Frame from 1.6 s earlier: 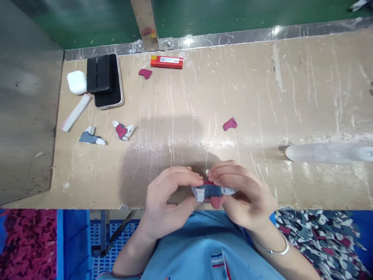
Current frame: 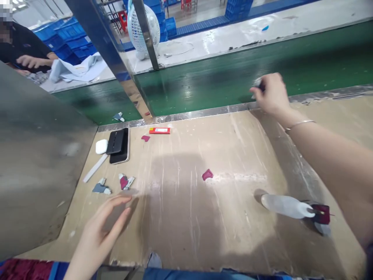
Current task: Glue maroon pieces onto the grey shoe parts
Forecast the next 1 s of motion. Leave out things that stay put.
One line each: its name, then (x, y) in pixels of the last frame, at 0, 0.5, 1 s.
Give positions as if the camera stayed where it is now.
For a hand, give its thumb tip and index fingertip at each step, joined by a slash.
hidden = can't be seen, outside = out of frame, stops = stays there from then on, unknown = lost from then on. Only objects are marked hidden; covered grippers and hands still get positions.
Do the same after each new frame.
grey and white shoe part: (259, 84) (216, 268) (187, 240)
left hand: (128, 206)/(130, 200) outside/(218, 230) (192, 240)/(187, 210)
right hand: (249, 76)/(249, 76) (227, 259)/(223, 230) (324, 275)/(243, 196)

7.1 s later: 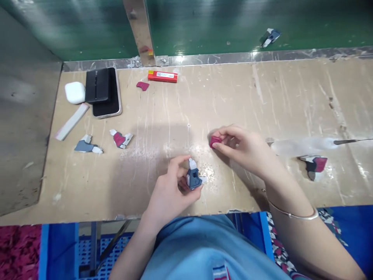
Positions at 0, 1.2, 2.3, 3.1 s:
grey and white shoe part: (194, 176) (191, 173) (202, 179) (209, 188)
maroon piece: (215, 141) (193, 175) (198, 187) (206, 186)
left hand: (198, 186)/(190, 160) (198, 187)/(187, 157) (199, 189)/(202, 165) (224, 215)/(199, 172)
right hand: (213, 143)/(211, 141) (200, 181)/(186, 179) (198, 187)/(201, 167) (215, 186)/(207, 182)

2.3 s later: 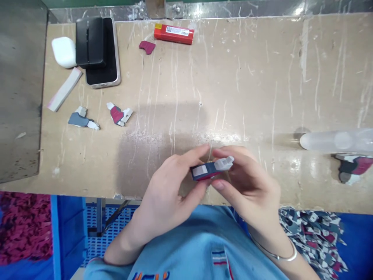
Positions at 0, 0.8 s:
grey and white shoe part: (211, 168) (220, 180)
maroon piece: (206, 177) (217, 178)
left hand: (205, 179)/(215, 152) (234, 212)/(209, 160)
right hand: (205, 177)/(213, 154) (232, 180)/(217, 173)

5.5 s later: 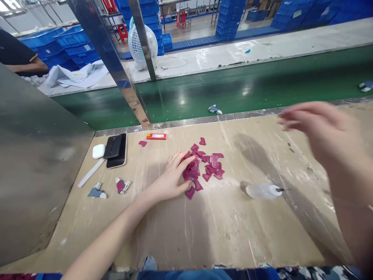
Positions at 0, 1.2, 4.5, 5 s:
grey and white shoe part: (216, 110) (209, 234) (177, 218) (177, 219)
left hand: (188, 181)/(196, 159) (197, 249)/(216, 234) (177, 230)/(176, 197) (177, 230)/(177, 199)
right hand: (262, 113)/(251, 113) (197, 243)/(199, 222) unknown

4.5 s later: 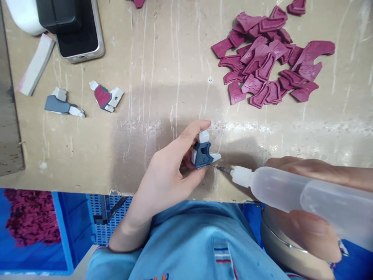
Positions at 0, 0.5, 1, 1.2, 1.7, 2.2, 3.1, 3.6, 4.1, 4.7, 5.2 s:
translucent glue bottle: hidden hidden (346, 171) outside outside stops
maroon piece: hidden hidden hidden hidden hidden (218, 194) (221, 156) (202, 152) (202, 158) (195, 164) (196, 164)
left hand: (201, 165)/(209, 123) (202, 167)/(210, 126) (200, 164)/(210, 127) (200, 163)/(207, 130) (201, 162)/(204, 129) (204, 163)/(204, 123) (202, 163)/(206, 122) (199, 165)/(206, 125) (214, 170)/(201, 125) (221, 171)/(195, 136) (218, 174)/(196, 130)

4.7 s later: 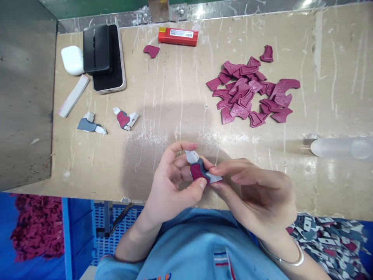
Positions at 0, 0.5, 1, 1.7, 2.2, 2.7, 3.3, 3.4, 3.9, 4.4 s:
grey and white shoe part: (200, 169) (201, 169) (218, 174) (220, 174) (224, 188) (222, 195) (229, 191) (241, 187) (290, 175) (338, 174)
maroon piece: (197, 173) (197, 172) (211, 180) (210, 180) (219, 185) (217, 187) (228, 183) (237, 181) (288, 165) (340, 170)
left hand: (217, 178)/(196, 150) (214, 180)/(197, 146) (206, 184)/(215, 167) (219, 187)/(214, 166) (237, 231)/(214, 166) (199, 185)/(209, 192) (231, 197)/(224, 191) (237, 194)/(231, 188) (254, 162)/(284, 173) (256, 82)/(282, 65)
right hand: (210, 182)/(224, 186) (210, 184)/(230, 190) (206, 180)/(214, 161) (207, 179)/(210, 167) (214, 206)/(210, 173) (211, 209)/(221, 189) (243, 202)/(227, 194) (252, 193)/(239, 190) (275, 170)/(298, 175) (358, 188)/(363, 184)

